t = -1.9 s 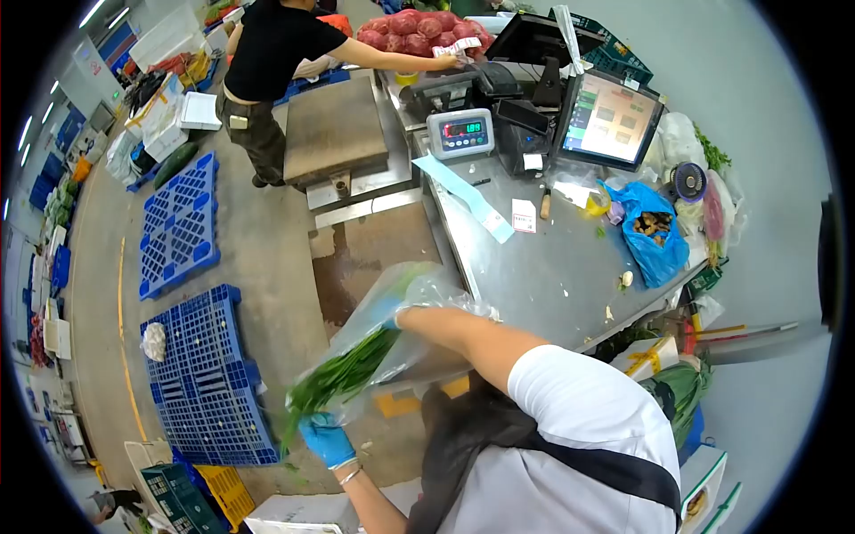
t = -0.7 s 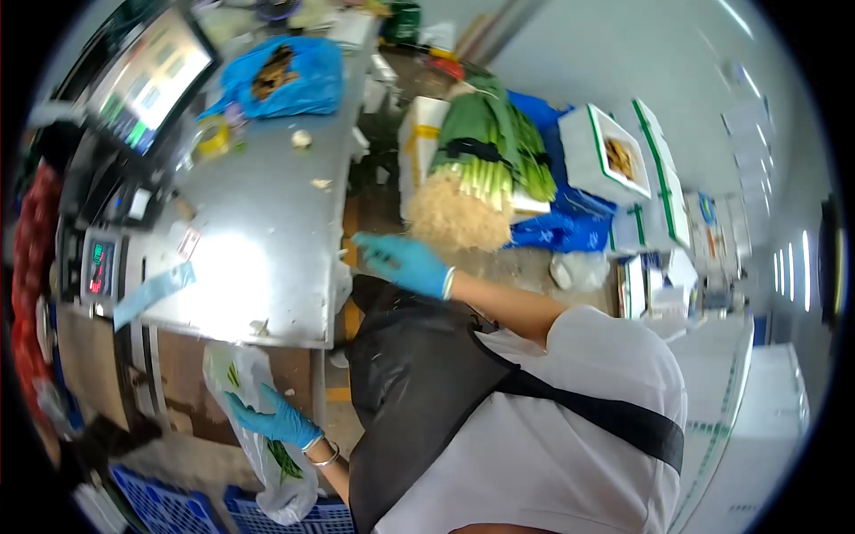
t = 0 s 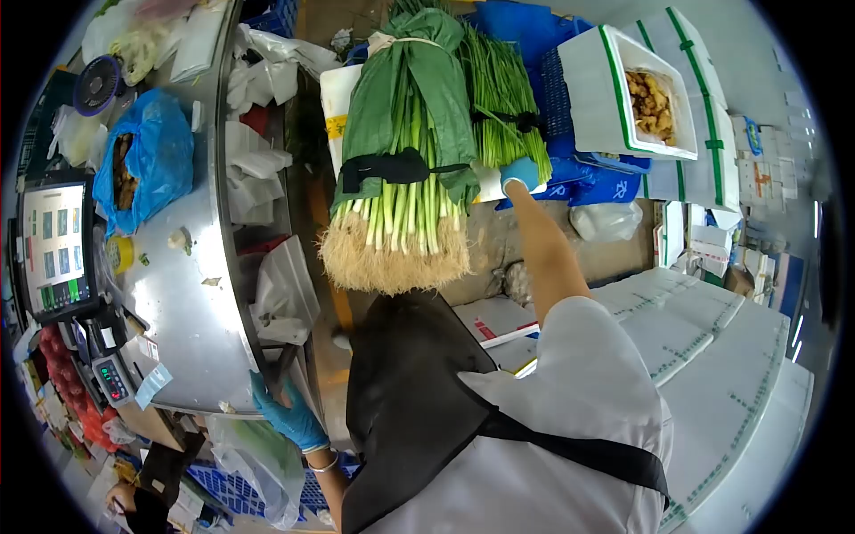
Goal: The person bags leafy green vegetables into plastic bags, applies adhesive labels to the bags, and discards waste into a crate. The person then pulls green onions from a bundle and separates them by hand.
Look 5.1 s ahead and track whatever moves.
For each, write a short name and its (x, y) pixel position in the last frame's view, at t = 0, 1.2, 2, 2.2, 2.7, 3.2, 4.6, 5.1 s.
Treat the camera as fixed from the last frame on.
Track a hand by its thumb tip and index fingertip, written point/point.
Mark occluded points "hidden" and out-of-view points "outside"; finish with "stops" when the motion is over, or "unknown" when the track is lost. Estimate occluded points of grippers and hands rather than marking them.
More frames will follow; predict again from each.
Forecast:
bunch of leafy chives: hidden hidden (511, 180) (503, 195) (234, 362) outside (233, 506) hidden
left hand: (283, 382)/(254, 375) (346, 353)/(319, 334) (354, 356)/(334, 337) (357, 352)/(336, 335) (289, 411)/(278, 361) (271, 531)/(261, 529) (250, 481)/(238, 476) (258, 456)/(251, 445)
right hand: (509, 164)/(519, 165) (498, 179)/(498, 180) (504, 199)/(495, 203) (496, 216)/(499, 222) (341, 407)/(340, 402) (268, 498)/(264, 502) (259, 438)/(255, 429) (334, 288)/(328, 271)

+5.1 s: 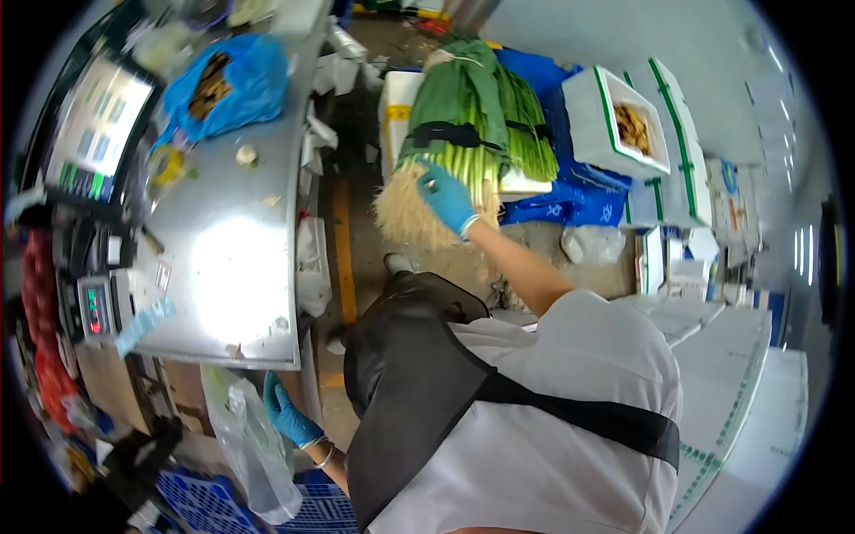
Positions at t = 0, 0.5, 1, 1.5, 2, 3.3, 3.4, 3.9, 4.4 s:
small bunch of leafy chives: hidden hidden (532, 160) (524, 144) (519, 156) (227, 459) (225, 456) (225, 456) hidden
left hand: (279, 387)/(272, 375) (370, 282)/(363, 270) (393, 281)/(387, 267) (405, 284)/(397, 271) (416, 276)/(407, 264) (253, 508)/(243, 501) (251, 506)/(242, 499) (214, 504)/(203, 523) (302, 522)/(302, 519)
right hand: (424, 185)/(421, 173) (526, 163)/(528, 166) (532, 171)/(527, 174) (517, 154)/(526, 161) (517, 170)/(511, 178) (239, 471)/(238, 468) (243, 486)/(236, 484) (219, 482)/(194, 485) (200, 428)/(199, 421)

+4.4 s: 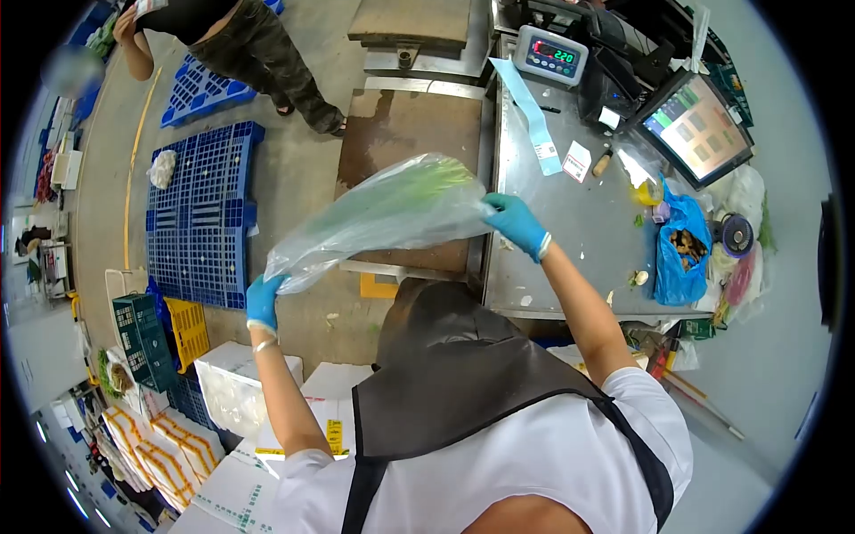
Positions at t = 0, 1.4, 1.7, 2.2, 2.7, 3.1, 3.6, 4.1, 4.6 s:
large clear plastic bag: (385, 218) (404, 221) (395, 222) (393, 231) stops
red-bordered adhesive label: (574, 167) (574, 167) (574, 167) (574, 167) (573, 240) (553, 290) (524, 279) (488, 302) (469, 248)
small label backing paper: (580, 152) (580, 152) (580, 152) (580, 152) (583, 222) (559, 266) (515, 259) (475, 278) hidden
left hand: (278, 273)/(276, 270) (405, 247)/(402, 221) (386, 252)/(382, 251) (498, 266)/(503, 248) (543, 266)/(547, 254) (552, 266)/(542, 258) (516, 256)/(523, 253) (470, 277)/(478, 277) (413, 264)/(408, 265)
right hand: (479, 210)/(476, 203) (409, 225)/(406, 225) (447, 211)/(446, 204) (587, 207)/(584, 189) (587, 230)/(599, 213) (564, 274)/(563, 236) (537, 278)/(529, 259) (501, 291)/(495, 286) (476, 232)/(470, 232)

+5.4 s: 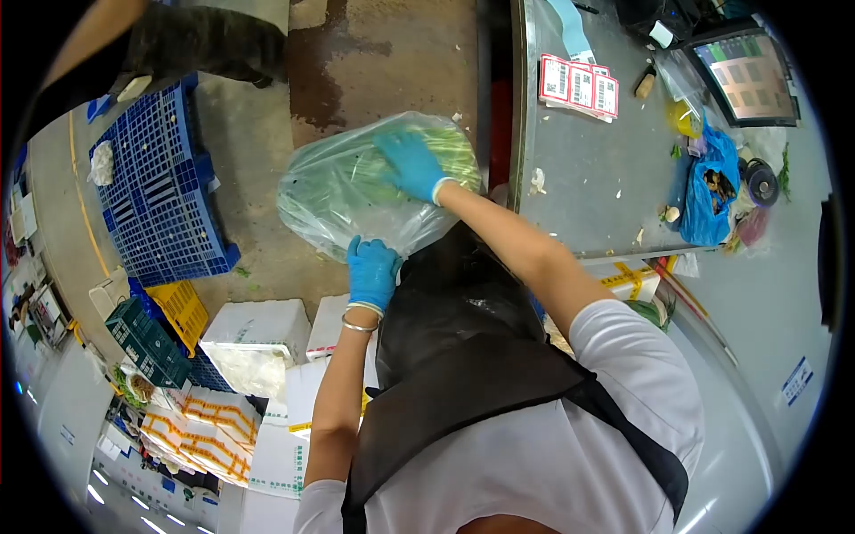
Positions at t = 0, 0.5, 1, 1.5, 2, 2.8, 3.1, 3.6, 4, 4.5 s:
large clear plastic bag: (374, 187) (436, 224) stops
red-bordered adhesive label: (435, 175) (404, 156) (404, 156) hidden hidden hidden hidden hidden hidden hidden
long light-blue backing strip: (570, 27) (570, 27) (570, 27) outside (697, 62) (641, 147) stops
white QR code label: (583, 57) (583, 57) (583, 57) (625, 83) (673, 119) (613, 229) (513, 391) stops
left hand: (398, 259)/(393, 260) (467, 264)/(463, 255) (574, 148)/(564, 133) (569, 29)/(546, 25) (691, 88)/(684, 84) (645, 162)/(629, 142) (636, 178)/(624, 162) (550, 267)/(533, 269) (535, 291)/(529, 290) (528, 294)/(522, 290)
right hand: (391, 174)/(384, 140) (467, 271)/(451, 238) (633, 282)/(633, 265) (645, 114)/(644, 92) (723, 151)/(732, 126) (700, 284)/(704, 279) (674, 303)/(699, 291) (617, 355)/(612, 354) (621, 345)/(616, 348) (597, 240)/(595, 238)

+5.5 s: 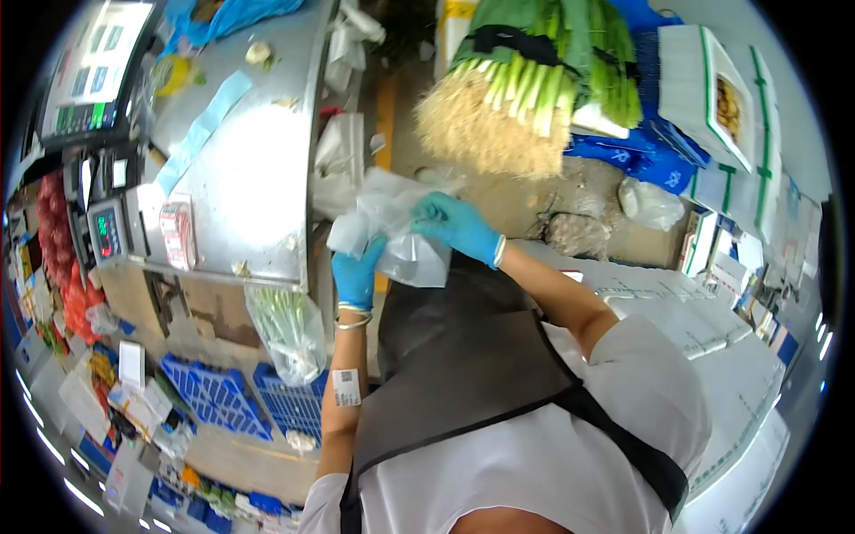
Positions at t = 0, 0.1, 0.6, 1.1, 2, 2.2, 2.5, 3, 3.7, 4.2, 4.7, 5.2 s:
small clear plastic bag: (390, 227) (403, 228) (420, 247) (417, 270) (396, 284) (335, 332) (333, 305) (366, 346) (414, 310) (318, 344) (302, 336) (279, 295)
green onion stalks: hidden hidden hidden (527, 72) (421, 213) (370, 264) (327, 202) (316, 228) (315, 281) (228, 292) (318, 308) (287, 264)
left hand: (386, 239)/(380, 229) (405, 242)/(399, 237) (388, 234)/(368, 191) (406, 299)/(425, 281) (368, 310)/(369, 296) (332, 370)/(332, 359) (360, 333)/(353, 319) (330, 327)/(357, 302) (374, 288)/(362, 274) (305, 365)/(280, 346) (311, 391)/(284, 387) (283, 368)/(290, 364)
right hand: (414, 240)/(413, 222) (417, 224)/(412, 205) (437, 199)/(430, 192) (508, 75)/(512, 80) (459, 195)/(417, 157) (462, 174)/(454, 175) (352, 177)/(318, 163) (258, 299)/(255, 290) (315, 322)/(308, 305) (241, 323)/(233, 313) (305, 295)/(301, 292) (279, 254)/(281, 247)

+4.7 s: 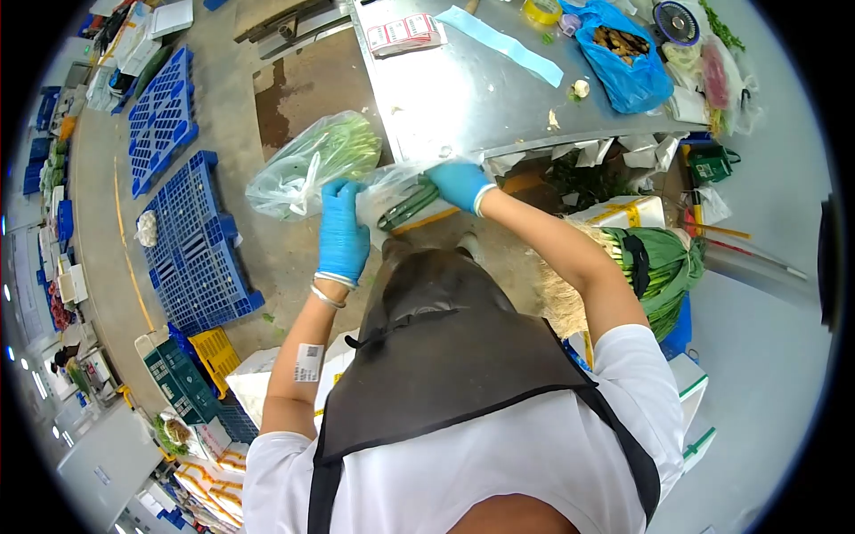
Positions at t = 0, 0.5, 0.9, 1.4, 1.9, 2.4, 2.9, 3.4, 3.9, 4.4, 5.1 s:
white QR code label: (309, 363) (309, 363) (309, 363) (309, 363) (309, 363) (309, 363) (309, 363) (309, 363) (309, 363) (275, 286) (257, 231)
small clear plastic bag: (407, 191) (436, 157) (430, 158) (400, 179) (344, 249) (315, 223) (349, 214) (360, 214) (367, 207) (377, 203) (266, 260)
green onion stalks: (421, 198) (435, 154) (435, 150) (404, 175) (390, 199) (378, 219) (369, 236) (376, 223) (383, 211) (393, 207) (267, 253)
left hand: (359, 218)/(362, 186) (397, 181)/(401, 187) (375, 143)/(395, 141) (298, 204)/(317, 193) (378, 247)/(377, 219) (353, 240)/(342, 192) (331, 227)/(341, 206) (375, 220)/(376, 189) (382, 184)/(384, 193) (359, 171)/(368, 175) (274, 317)/(270, 317)
right hand: (435, 181)/(428, 177) (447, 146)/(449, 146) (456, 139)/(461, 116) (494, 165)/(488, 170) (382, 241)/(367, 226) (352, 240)/(349, 232) (403, 178)/(404, 188) (384, 213)/(385, 205) (388, 174)/(370, 147) (303, 310)/(293, 301) (279, 228)/(292, 213)

